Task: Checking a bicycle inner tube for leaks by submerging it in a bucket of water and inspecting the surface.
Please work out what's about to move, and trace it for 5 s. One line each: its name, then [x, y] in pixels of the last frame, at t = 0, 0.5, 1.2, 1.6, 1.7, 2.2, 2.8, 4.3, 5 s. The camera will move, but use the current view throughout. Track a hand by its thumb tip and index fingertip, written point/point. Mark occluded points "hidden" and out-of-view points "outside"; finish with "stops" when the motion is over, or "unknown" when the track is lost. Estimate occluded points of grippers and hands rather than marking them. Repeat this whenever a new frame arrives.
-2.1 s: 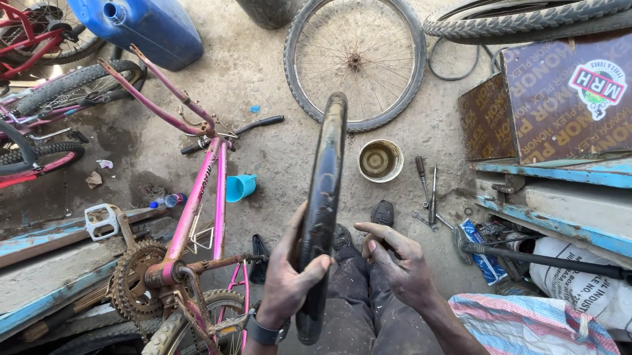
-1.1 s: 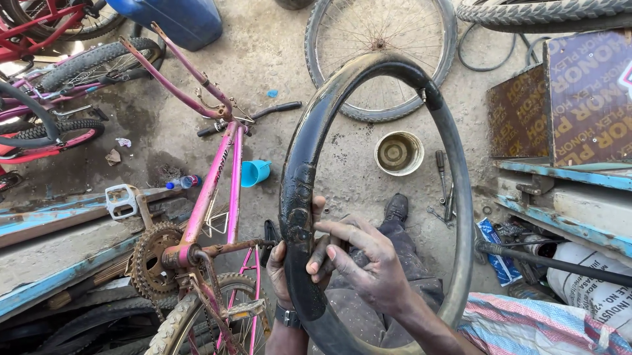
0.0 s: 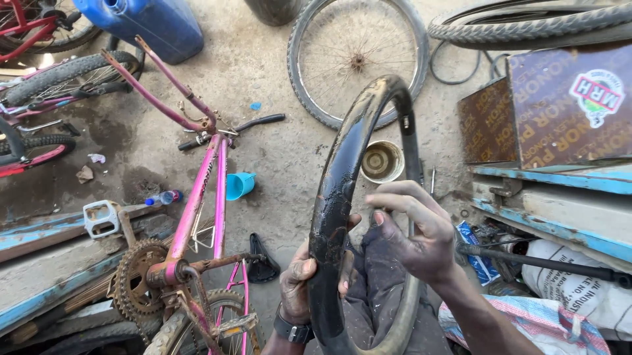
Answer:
black bicycle inner tube: [334, 202] [403, 226] [432, 296] [417, 352] outside hidden hidden hidden hidden
left hand: [314, 264]/[354, 222] [391, 329]/[410, 233] outside/[387, 308] outside outside unknown
right hand: [378, 211]/[369, 200] [418, 298]/[421, 298] [422, 304]/[420, 295] outside outside unknown

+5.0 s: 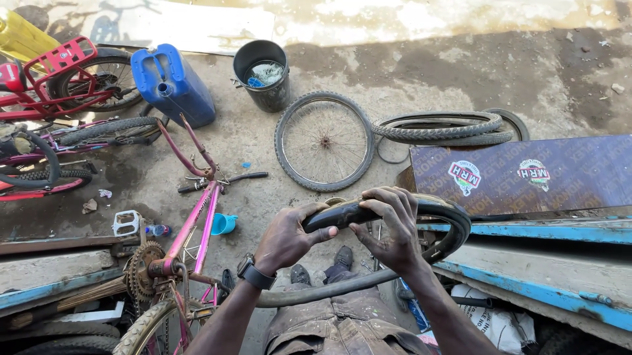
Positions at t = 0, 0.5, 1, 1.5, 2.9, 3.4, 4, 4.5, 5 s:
black bicycle inner tube: [345, 213] [356, 214] [371, 215] [363, 211] [303, 199] [300, 203] [297, 203] [304, 210] [295, 210]
left hand: [337, 232]/[333, 211] [352, 228]/[352, 220] [368, 225]/[363, 231] [360, 225]/[359, 220] [295, 237]/[277, 211] [286, 236]/[277, 223] [293, 240]/[281, 225] [296, 248]/[283, 233] [292, 246]/[281, 247]
right hand: [347, 225]/[359, 203] [366, 216]/[367, 200] [379, 205]/[372, 200] [377, 196]/[367, 196] [297, 222]/[296, 224] [287, 232]/[287, 235] [289, 227]/[294, 224] [297, 230]/[299, 233] [297, 219]/[297, 219]

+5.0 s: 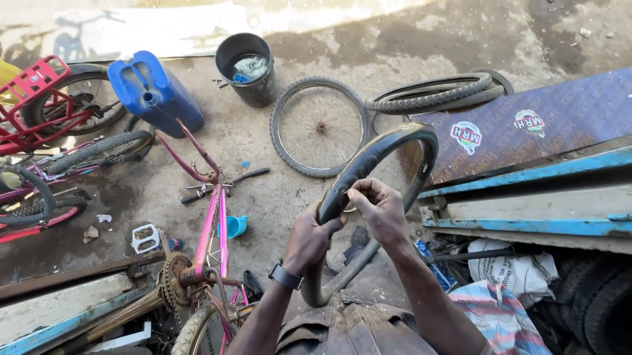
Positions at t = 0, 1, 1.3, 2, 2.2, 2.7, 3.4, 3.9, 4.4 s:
black bicycle inner tube: [345, 183] [339, 198] [336, 200] [336, 183] [339, 184] [337, 190] [317, 187] [284, 187] [274, 192]
left hand: [349, 219]/[336, 222] [344, 229]/[336, 228] [342, 229]/[335, 230] [337, 224]/[327, 224] [339, 227]/[329, 218] [339, 231]/[329, 215] [321, 227]/[315, 228] [297, 222]/[290, 221] [293, 225]/[285, 229]
right hand: [350, 191]/[350, 191] [337, 185]/[336, 184] [335, 184]/[335, 185] [331, 204]/[331, 190] [337, 199]/[337, 197] [351, 188]/[350, 189] [369, 187]/[368, 188] [315, 242]/[312, 242] [285, 209]/[281, 200]

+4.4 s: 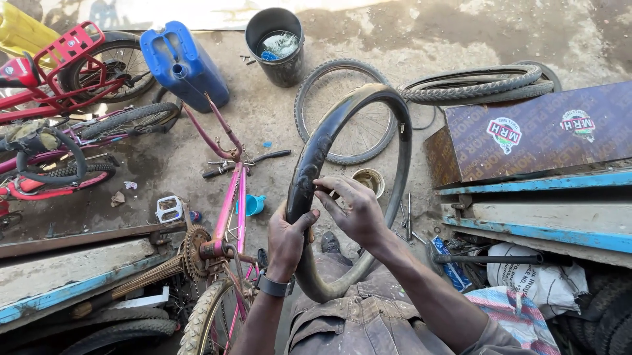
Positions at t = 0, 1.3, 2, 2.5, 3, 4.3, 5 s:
black bicycle inner tube: [306, 175] [346, 166] [435, 145] [444, 166] [408, 132] [469, 132] [453, 138]
left hand: [321, 210]/[312, 214] [344, 224]/[330, 213] unknown
right hand: [316, 193]/[314, 183] [353, 197]/[349, 192] [407, 190]/[412, 179] [448, 197]/[450, 195] [440, 201]/[438, 207] [479, 146]/[481, 147] [520, 144]/[507, 145]

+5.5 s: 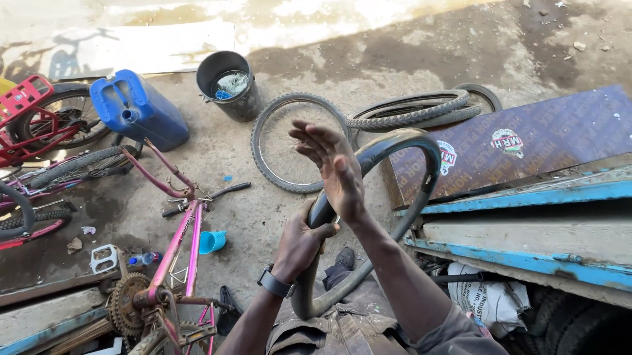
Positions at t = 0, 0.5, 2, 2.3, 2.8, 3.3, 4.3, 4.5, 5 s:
black bicycle inner tube: [363, 161] [296, 206] [331, 199] [329, 207] [328, 202] stops
left hand: [337, 229]/[331, 213] [291, 243]/[290, 229] [303, 222]/[299, 212] [308, 228]/[306, 214] [310, 223]/[309, 213] stops
right hand: [343, 160]/[311, 128] [304, 176]/[297, 153] [359, 222]/[363, 212] [347, 227]/[351, 217] [345, 224]/[346, 225] [336, 215]/[337, 221] stops

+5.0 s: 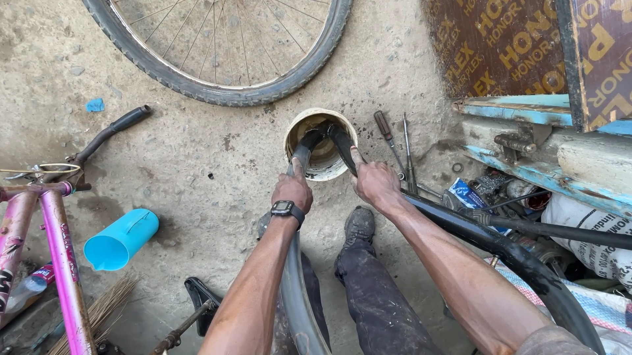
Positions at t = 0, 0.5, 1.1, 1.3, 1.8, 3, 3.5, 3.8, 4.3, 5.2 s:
black bicycle inner tube: [326, 129] [328, 127] [326, 128] [327, 131] [339, 182] hidden hidden hidden hidden hidden
left hand: [303, 187]/[294, 162] [301, 184]/[294, 162] [297, 193]/[286, 166] [289, 204]/[279, 172] [201, 285]/[197, 225] unknown
right hand: [351, 178]/[359, 173] [354, 177]/[358, 157] [365, 181]/[366, 155] [383, 183]/[378, 152] [488, 240]/[482, 182] unknown

